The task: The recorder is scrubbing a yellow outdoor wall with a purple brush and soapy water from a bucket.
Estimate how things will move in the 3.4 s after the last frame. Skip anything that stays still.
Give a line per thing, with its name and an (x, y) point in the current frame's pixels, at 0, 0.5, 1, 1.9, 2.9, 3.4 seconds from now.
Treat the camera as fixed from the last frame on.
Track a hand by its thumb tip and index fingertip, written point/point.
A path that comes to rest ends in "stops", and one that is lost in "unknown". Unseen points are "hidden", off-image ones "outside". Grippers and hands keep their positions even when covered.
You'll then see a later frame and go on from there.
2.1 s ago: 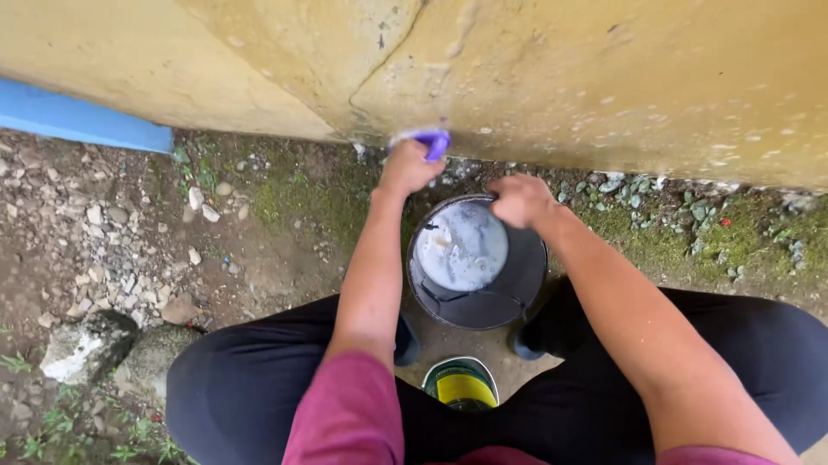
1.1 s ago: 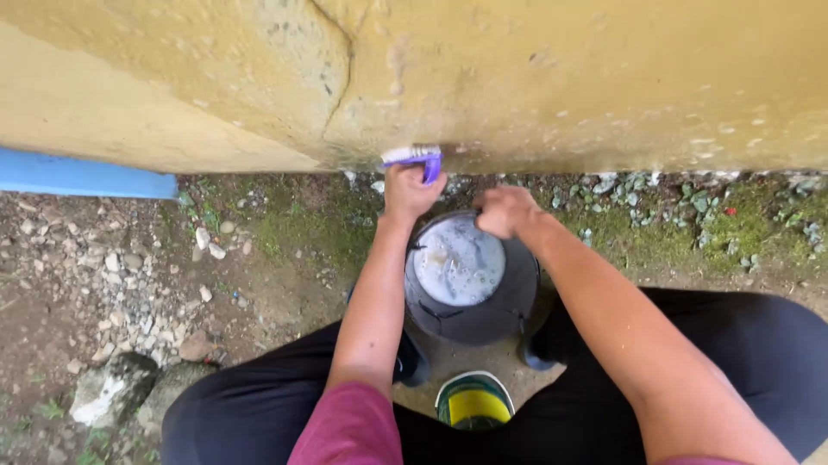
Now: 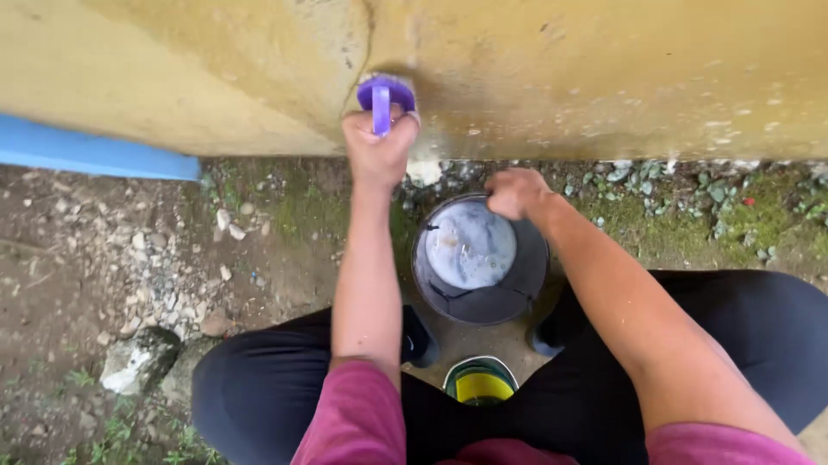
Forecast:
purple scrub brush: (386, 96) (397, 138) (392, 152) (421, 167) (460, 239) (479, 274)
left hand: (414, 138)/(400, 163) (414, 158)/(404, 175) (412, 161)/(408, 171) (434, 178)/(426, 180) (487, 277)/(479, 271) (489, 258)/(481, 256)
right hand: (503, 214)/(498, 213) (501, 215)/(494, 208) (497, 213)/(493, 205) (491, 209)/(491, 202) (482, 215)/(478, 208) (485, 219)/(483, 209)

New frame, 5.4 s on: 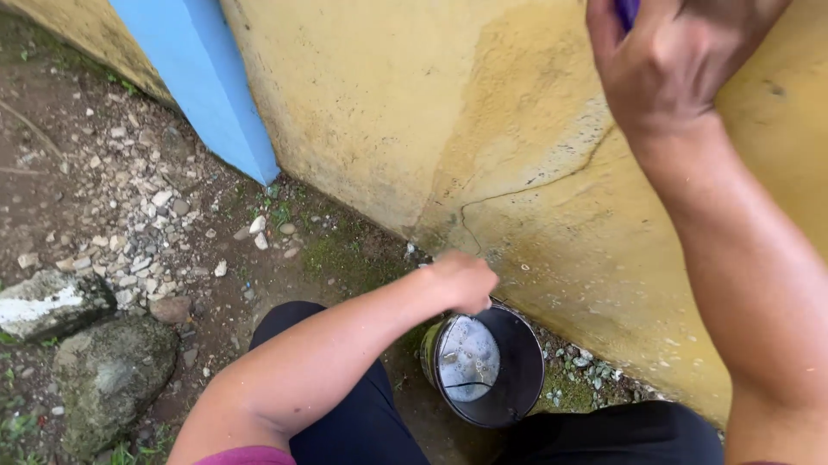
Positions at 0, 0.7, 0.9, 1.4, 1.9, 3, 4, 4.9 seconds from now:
purple scrub brush: (626, 12) (485, 103) (420, 220) (412, 169) (380, 169) (457, 248) (458, 345) hidden
left hand: (482, 301)/(469, 293) (463, 323)/(469, 317) (454, 231)/(452, 223) (444, 139)/(453, 117) (451, 142)/(463, 96) (443, 133)/(451, 107) (414, 139)/(418, 124) (389, 189)/(388, 188)
right hand: (607, 7)/outside (499, 128)/(514, 78) (446, 208)/(447, 215) (424, 168)/(424, 159) (389, 178)/(388, 161) (443, 254)/(460, 241) (447, 345)/(458, 344) (526, 31)/(545, 12)

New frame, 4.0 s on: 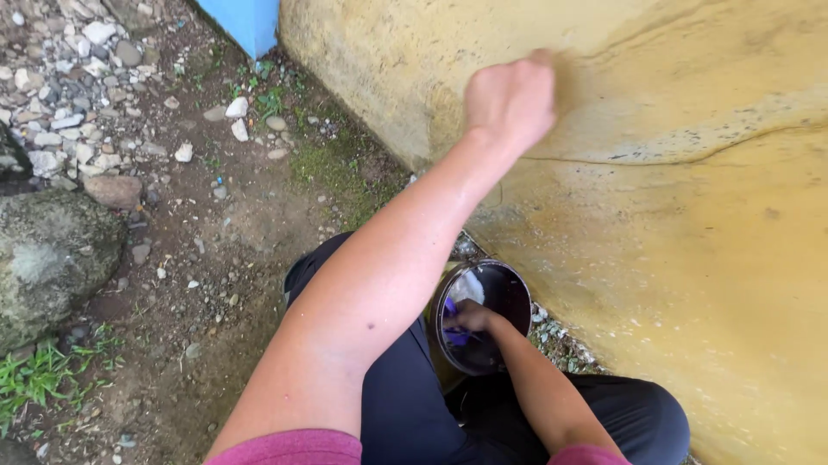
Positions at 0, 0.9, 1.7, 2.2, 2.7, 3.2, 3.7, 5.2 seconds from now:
purple scrub brush: (454, 323) hidden (608, 56) outside (547, 130) outside outside outside
left hand: (515, 98)/(521, 81) (456, 149)/(450, 146) (451, 148)/(439, 151) (465, 154)/(456, 148) (461, 164)/(449, 154) (474, 170)/(460, 160) (486, 186)/(474, 172) (463, 161)/(454, 154)
right hand: (445, 321)/(453, 321) (774, 7)/outside (597, 77)/(625, 49) outside (563, 130)/(572, 138) outside outside outside

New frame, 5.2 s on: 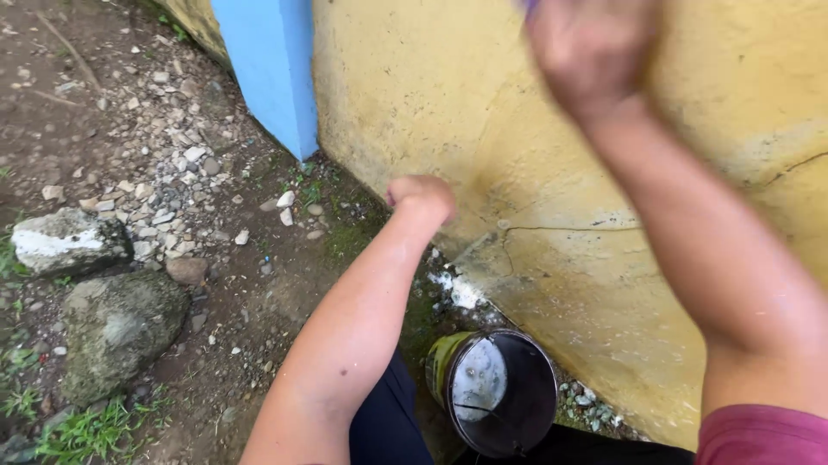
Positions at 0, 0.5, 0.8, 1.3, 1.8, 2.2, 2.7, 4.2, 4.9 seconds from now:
purple scrub brush: (529, 5) (463, 155) (446, 195) (485, 119) (507, 259) (470, 348) (476, 366) (520, 68) (487, 80)
left hand: (437, 213)/(431, 208) (410, 190)/(400, 191) (423, 198)/(406, 185) (439, 163)/(426, 178) (445, 163)/(433, 162) (439, 168)/(429, 164) (434, 167)/(421, 165) (411, 160)/(400, 161) (419, 158)/(407, 157)
right hand: (530, 34)/outside (558, 24)/(565, 42) (454, 210)/(449, 197) (479, 144)/(484, 128) (495, 279)/(514, 263) (464, 370)/(481, 361) (473, 382)/(474, 362) (506, 84)/(520, 77) (489, 104)/(502, 68)

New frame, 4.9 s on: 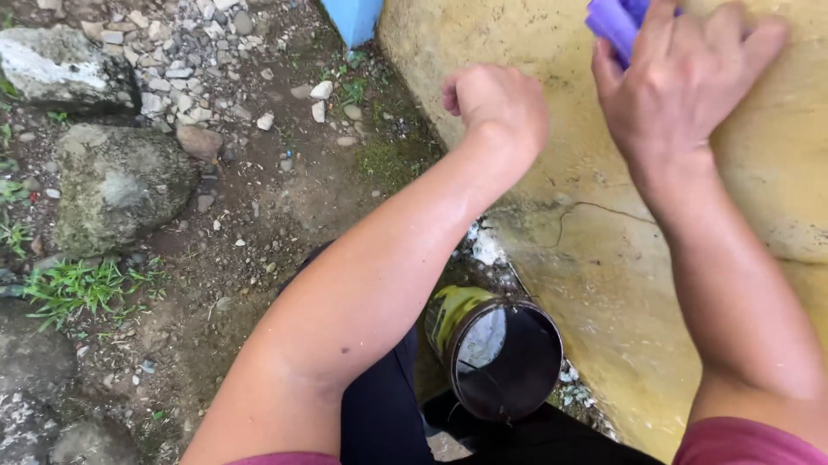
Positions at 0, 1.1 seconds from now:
left hand: (504, 113)/(487, 109) (543, 56)/(536, 57)
right hand: (615, 57)/(652, 9) (479, 162)/(481, 144)

